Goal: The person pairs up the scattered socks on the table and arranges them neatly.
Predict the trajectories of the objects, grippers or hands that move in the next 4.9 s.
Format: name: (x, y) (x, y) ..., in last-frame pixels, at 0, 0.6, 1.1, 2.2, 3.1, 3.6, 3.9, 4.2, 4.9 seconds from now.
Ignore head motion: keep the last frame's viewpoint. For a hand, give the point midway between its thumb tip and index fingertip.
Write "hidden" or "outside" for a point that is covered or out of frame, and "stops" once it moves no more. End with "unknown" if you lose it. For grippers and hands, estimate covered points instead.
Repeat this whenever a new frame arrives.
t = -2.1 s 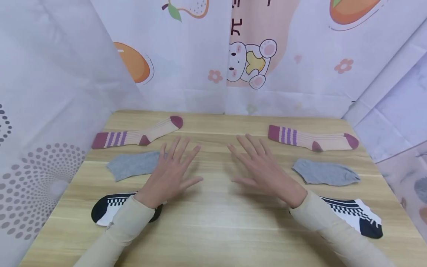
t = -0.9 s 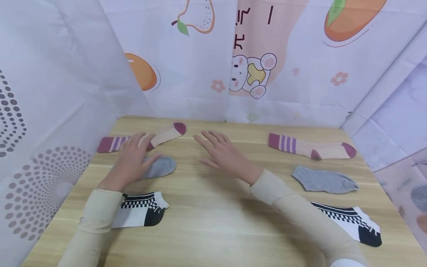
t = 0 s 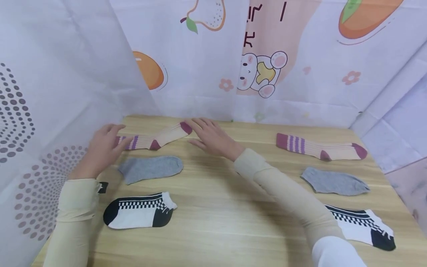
beige sock with purple stripes: (151, 141) (151, 141) (151, 140) (153, 143) (167, 131) (186, 127) (197, 127) (208, 130) (232, 145)
left hand: (123, 132) (117, 141) (119, 145) (118, 145) (118, 134) (134, 128) (142, 128) (151, 129) (174, 141)
right hand: (185, 130) (178, 129) (174, 129) (184, 129) (209, 118) (229, 108) (242, 111) (256, 115) (285, 134)

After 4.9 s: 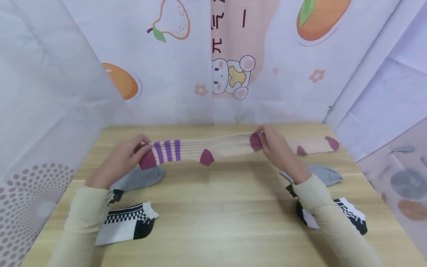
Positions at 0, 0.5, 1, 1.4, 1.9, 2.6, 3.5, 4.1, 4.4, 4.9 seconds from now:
beige sock with purple stripes: (203, 149) (219, 163) (226, 174) (229, 186) (232, 192) stops
left hand: (148, 149) (162, 160) (174, 171) (184, 181) (190, 183) (205, 175) (234, 155) (252, 140) (257, 134) (267, 133)
right hand: (256, 134) (278, 150) (282, 162) (280, 178) (276, 185) (293, 173) (328, 149) (332, 140) (334, 138) (325, 134)

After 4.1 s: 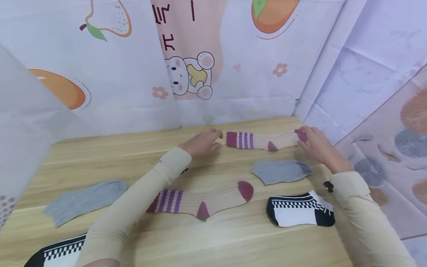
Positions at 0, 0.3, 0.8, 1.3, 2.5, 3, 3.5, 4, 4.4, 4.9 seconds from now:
beige sock with purple stripes: (269, 141) (269, 141) (269, 141) (268, 141) (264, 134) (257, 138) (251, 144) (246, 147) (237, 153) (218, 166)
left hand: (220, 141) (226, 134) (237, 131) (233, 134) (220, 128) (210, 132) (201, 141) (194, 145) (183, 151) (161, 169)
right hand: (300, 134) (302, 132) (294, 128) (295, 135) (307, 134) (303, 138) (298, 139) (293, 142) (282, 146) (263, 158)

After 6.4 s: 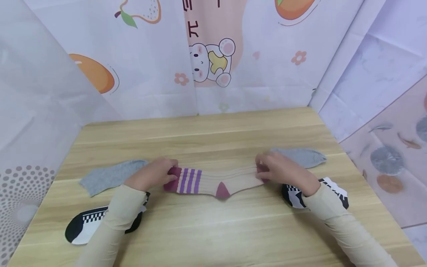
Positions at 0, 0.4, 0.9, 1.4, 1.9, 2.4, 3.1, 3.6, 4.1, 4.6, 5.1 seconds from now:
beige sock with purple stripes: (220, 182) (221, 182) (220, 180) (219, 178) (218, 167) (219, 159) (217, 144) (214, 129) (211, 119) stops
left hand: (172, 177) (180, 172) (208, 193) (207, 195) (207, 184) (208, 175) (207, 157) (206, 140) (203, 127) (203, 127) (197, 137)
right hand: (257, 174) (255, 165) (227, 195) (226, 192) (224, 183) (225, 171) (222, 154) (218, 138) (217, 124) (215, 127) (210, 136)

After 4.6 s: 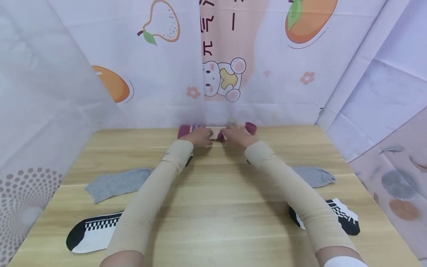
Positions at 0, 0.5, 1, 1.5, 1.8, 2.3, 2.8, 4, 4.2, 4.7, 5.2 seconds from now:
gray ankle sock: (119, 183) (119, 183) (119, 183) (119, 183) (119, 183) (119, 183) (120, 182) (131, 173) (136, 170) (158, 174) (182, 177)
left hand: (211, 139) (205, 148) (197, 167) (149, 157) (123, 156) (76, 165) (97, 184) (99, 170) (101, 168) (121, 172) (146, 176)
right hand: (223, 139) (218, 147) (200, 156) (173, 158) (161, 159) (139, 165) (144, 183) (156, 163) (160, 161) (183, 164) (210, 170)

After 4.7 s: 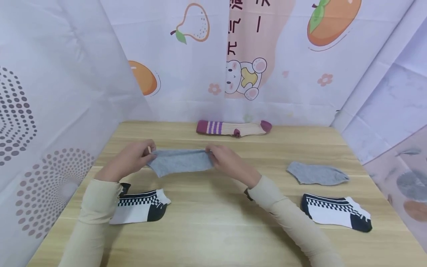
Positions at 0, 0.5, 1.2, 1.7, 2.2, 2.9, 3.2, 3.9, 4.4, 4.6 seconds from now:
gray ankle sock: (181, 162) (203, 166) (246, 174) (247, 182) (246, 192) (254, 194) stops
left hand: (150, 157) (173, 162) (216, 165) (223, 172) (224, 182) (236, 176) (254, 174) (298, 170) (306, 164) (306, 161)
right hand: (205, 154) (230, 160) (277, 171) (275, 180) (271, 188) (277, 181) (291, 169) (323, 154) (336, 152) (338, 153)

